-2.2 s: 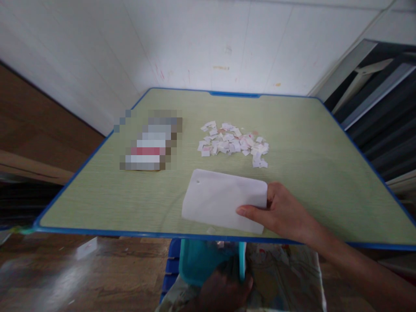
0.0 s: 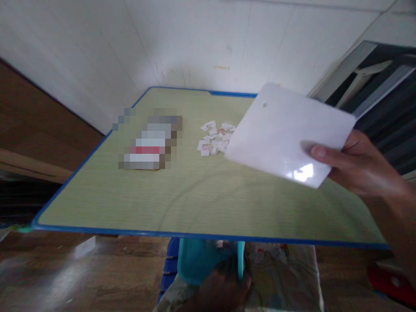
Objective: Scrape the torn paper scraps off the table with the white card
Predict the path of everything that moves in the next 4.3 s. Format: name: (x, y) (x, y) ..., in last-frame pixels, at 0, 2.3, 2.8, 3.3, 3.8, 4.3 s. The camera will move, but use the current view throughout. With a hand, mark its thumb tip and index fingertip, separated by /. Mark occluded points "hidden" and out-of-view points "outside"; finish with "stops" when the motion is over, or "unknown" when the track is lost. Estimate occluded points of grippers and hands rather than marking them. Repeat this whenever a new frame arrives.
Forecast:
white plastic card: (290, 136) (295, 144) (303, 147) (296, 157) (292, 151) (292, 147)
small cluster of torn paper scraps: hidden (264, 175) (268, 183) (271, 188) stops
right hand: (307, 150)/(299, 142) (305, 142)/(302, 131) (312, 147)/(310, 137) (307, 153)/(301, 144) (302, 150)/(297, 139) (303, 148)/(302, 135)

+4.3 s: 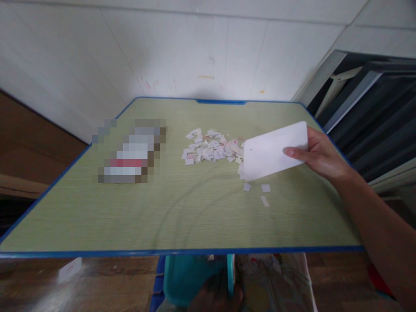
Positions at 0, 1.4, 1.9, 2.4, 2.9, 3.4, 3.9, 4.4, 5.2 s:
white plastic card: (276, 152) (286, 156) (290, 154) (295, 150) (285, 171) (289, 175) (289, 167) (280, 194) (284, 193)
small cluster of torn paper scraps: (259, 192) (259, 194) (263, 196) (263, 195) (266, 210) (280, 221) (277, 217) (281, 246) (284, 250)
left hand: (234, 288)/(239, 287) (236, 291)/(238, 287) (238, 294)/(240, 285) stops
right hand: (286, 153)/(284, 140) (295, 157)/(295, 142) (300, 156)/(300, 141) (305, 153)/(304, 139) (299, 167)/(292, 153) (300, 168)/(293, 155) (301, 164)/(291, 151) (295, 184)/(282, 173) (298, 182)/(287, 172)

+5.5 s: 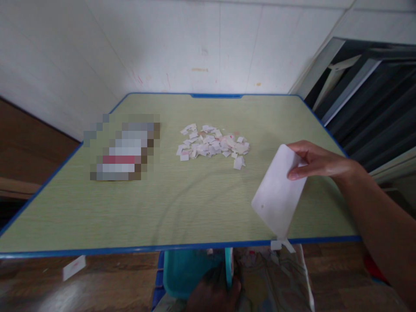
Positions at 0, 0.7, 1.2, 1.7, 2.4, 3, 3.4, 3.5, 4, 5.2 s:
white plastic card: (279, 191) (273, 136) (274, 147) (271, 157) (269, 154) (238, 181) (223, 199) (223, 205) (270, 146) (268, 145)
right hand: (291, 180)/(279, 171) (283, 136)/(279, 125) (282, 143)/(277, 134) (280, 150)/(273, 142) (278, 150)/(274, 142) (256, 181)/(249, 166) (247, 202)/(237, 184) (247, 206)/(237, 187) (278, 144)/(275, 133) (279, 143)/(275, 131)

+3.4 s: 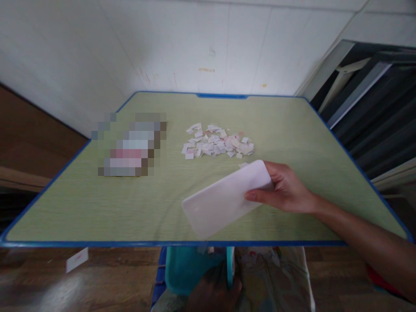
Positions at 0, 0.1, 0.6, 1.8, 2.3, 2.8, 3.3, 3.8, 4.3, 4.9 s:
white plastic card: (227, 198) (227, 203) (275, 147) (273, 146) (272, 163) (270, 167) (264, 192) (267, 191) (271, 194) (275, 142)
small cluster of torn paper scraps: hidden hidden (249, 184) (249, 184) (256, 204) (256, 211) (263, 243) (269, 243) hidden hidden
right hand: (251, 202)/(242, 184) (251, 205)/(242, 186) (283, 146)/(280, 135) (284, 145)/(280, 133) (282, 158)/(275, 147) (280, 161)/(272, 149) (279, 180)/(265, 167) (281, 180)/(267, 168) (284, 181)/(271, 170) (286, 141)/(283, 130)

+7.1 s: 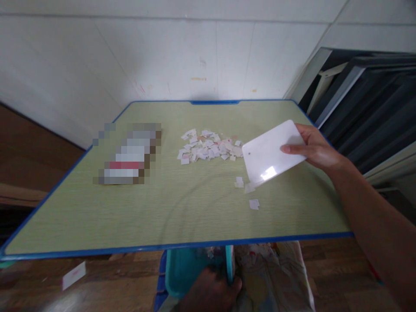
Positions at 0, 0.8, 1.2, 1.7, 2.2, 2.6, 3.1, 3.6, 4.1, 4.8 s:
white plastic card: (274, 153) (275, 159) (267, 172) (270, 156) (263, 154) (264, 152) (268, 164) (263, 179) (268, 190) (270, 195)
small cluster of torn paper scraps: (249, 190) (251, 194) (254, 207) (254, 203) (258, 206) (256, 203) (261, 210) (266, 227) (278, 233) (283, 238)
right hand: (282, 150)/(277, 141) (284, 153)/(278, 143) (278, 163)/(268, 152) (278, 153)/(271, 144) (274, 152)/(270, 143) (274, 150)/(269, 140) (276, 158)/(267, 148) (273, 171)/(260, 159) (278, 177)/(269, 166) (281, 182)/(268, 174)

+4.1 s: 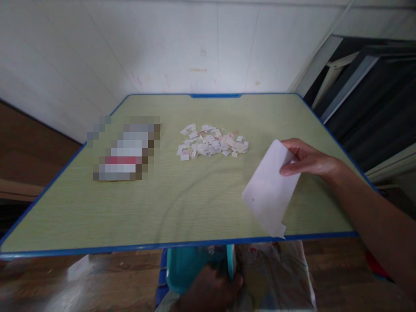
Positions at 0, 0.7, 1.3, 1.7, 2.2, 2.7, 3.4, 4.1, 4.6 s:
white plastic card: (271, 187) (272, 193) (274, 190) (268, 129) (270, 136) (264, 141) (270, 138) (252, 142) (230, 170)
right hand: (282, 174)/(272, 163) (284, 180)/(272, 171) (283, 173)/(271, 163) (277, 132)/(276, 119) (279, 134)/(277, 124) (275, 140)/(272, 129) (279, 137)/(276, 127) (260, 142)/(260, 134) (242, 166)/(238, 154)

